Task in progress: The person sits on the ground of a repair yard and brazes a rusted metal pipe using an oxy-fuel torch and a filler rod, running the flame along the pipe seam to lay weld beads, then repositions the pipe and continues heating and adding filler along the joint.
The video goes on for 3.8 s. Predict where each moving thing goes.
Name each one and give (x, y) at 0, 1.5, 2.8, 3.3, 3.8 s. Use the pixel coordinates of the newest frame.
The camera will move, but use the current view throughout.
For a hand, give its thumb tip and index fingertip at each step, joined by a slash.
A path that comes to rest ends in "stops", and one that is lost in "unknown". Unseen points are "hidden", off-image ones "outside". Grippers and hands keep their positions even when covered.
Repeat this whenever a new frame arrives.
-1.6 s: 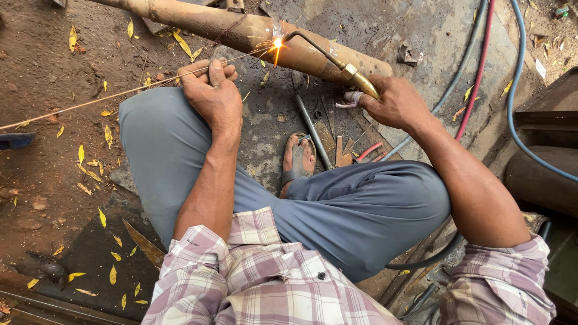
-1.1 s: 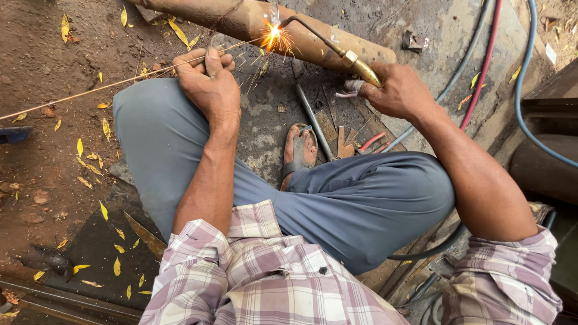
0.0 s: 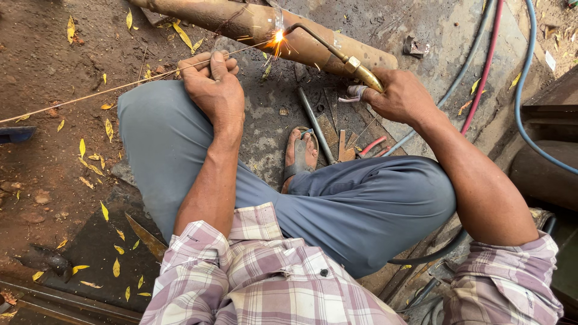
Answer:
brass gas welding torch: (353, 65) (349, 66) (350, 66) (409, 50) (409, 132)
long thin filler rod: (135, 83) (134, 87) (132, 86) (114, 101) (222, 37)
left hand: (215, 33)/(206, 39) (216, 36)/(207, 43) (217, 39)/(208, 45) (225, 41)/(217, 44) (335, 54)/(344, 48)
right hand: (351, 92)/(361, 82) (355, 92)/(359, 77) (356, 92)/(361, 79) (395, 82)/(398, 67) (395, 149)/(396, 146)

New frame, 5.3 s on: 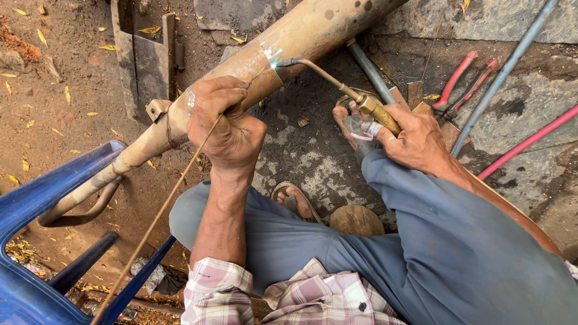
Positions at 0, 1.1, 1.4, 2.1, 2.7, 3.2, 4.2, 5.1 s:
brass gas welding torch: (368, 105) (372, 108) (372, 106) (374, 108) (374, 108) (375, 108) (374, 108) (380, 107)
long thin filler rod: (181, 181) (181, 182) (184, 183) (188, 188) (188, 190) (187, 190) (186, 189) (196, 202)
left hand: (237, 103)/(236, 94) (238, 104)/(237, 97) (238, 105)/(238, 97) (246, 101)/(246, 96) (248, 104)/(246, 98) (251, 107)/(248, 97) (249, 104)/(246, 97) (252, 104)/(251, 93)

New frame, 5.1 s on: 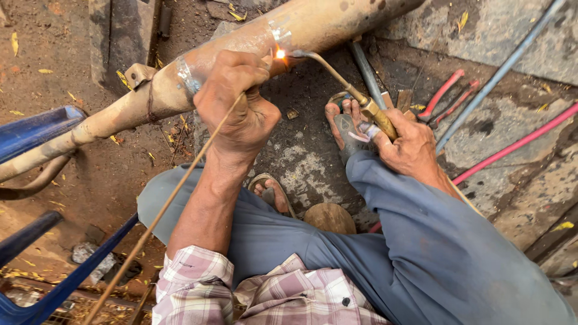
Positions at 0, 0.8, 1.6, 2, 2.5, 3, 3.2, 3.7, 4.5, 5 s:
brass gas welding torch: (371, 109) (378, 105) (428, 88) (323, 116) (325, 141) (310, 143) stops
long thin filler rod: (181, 183) (203, 186) (127, 154) (199, 169) (260, 181) (260, 196) (259, 207) (262, 206) (269, 210) (270, 207)
metal-handled hammer: (367, 74) (367, 74) (367, 74) (367, 74) (372, 61) (391, 92) (440, 128) (423, 150) (346, 68) (338, 60)
left hand: (253, 85)/(259, 72) (258, 84)/(259, 68) (219, 79)/(216, 75) (306, 126)/(295, 111) (309, 127)/(299, 127) (308, 131)/(301, 135) (309, 135)/(299, 135) (313, 138)/(301, 137) stops
right hand: (376, 132)/(379, 113) (380, 129)/(382, 113) (402, 117)/(410, 91) (334, 146)/(340, 99) (355, 64)/(374, 48) (384, 105)/(396, 88) (423, 126)/(445, 118) (422, 164)/(427, 165) (365, 97)/(354, 70) (371, 87)/(355, 54)

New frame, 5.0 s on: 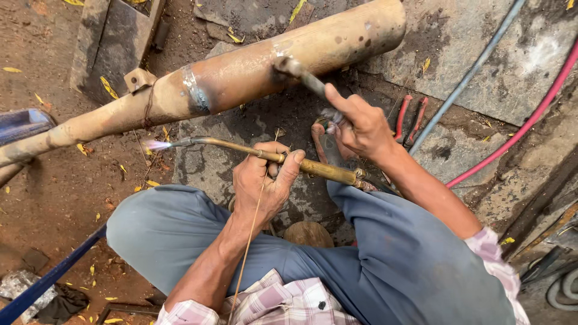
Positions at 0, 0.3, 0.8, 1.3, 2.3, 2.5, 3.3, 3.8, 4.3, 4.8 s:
brass gas welding torch: (296, 163) (295, 162) (299, 159) (307, 147) (338, 131) (340, 132) (340, 132) (343, 129) stops
long thin filler rod: (254, 221) (253, 219) (255, 216) (246, 209) (113, 124) (128, 155) (132, 142) (136, 145) (140, 145) (142, 141)
metal-handled hammer: (321, 89) (339, 81) (318, 83) (400, 136) (397, 130) stops
left hand: (300, 156)/(285, 154) (301, 155)/(286, 154) (302, 151)/(288, 150) (314, 140)/(299, 137) (211, 97)/(192, 92) (226, 102)/(211, 94) (233, 100)/(222, 89) (237, 96)/(229, 88) (239, 93)/(231, 85) (241, 92)/(233, 83)
right hand: (348, 115)/(337, 85) (348, 112)/(339, 82) (345, 112)/(330, 81) (395, 140)/(388, 119) (337, 150)/(343, 139) (337, 149)/(342, 135) (340, 148)/(345, 135) (340, 147)/(346, 134) stops

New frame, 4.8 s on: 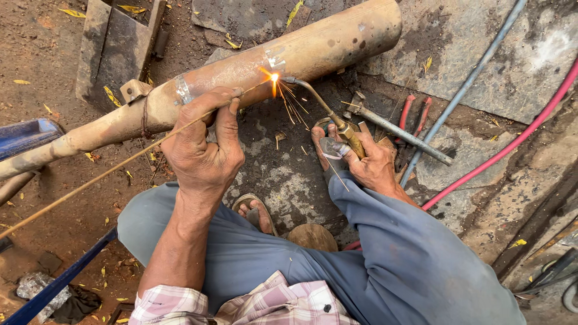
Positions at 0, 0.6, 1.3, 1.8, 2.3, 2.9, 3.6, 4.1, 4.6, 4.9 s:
long thin filler rod: (135, 156) (138, 152) (138, 148) (138, 146) (139, 140) (140, 130) (138, 130) stops

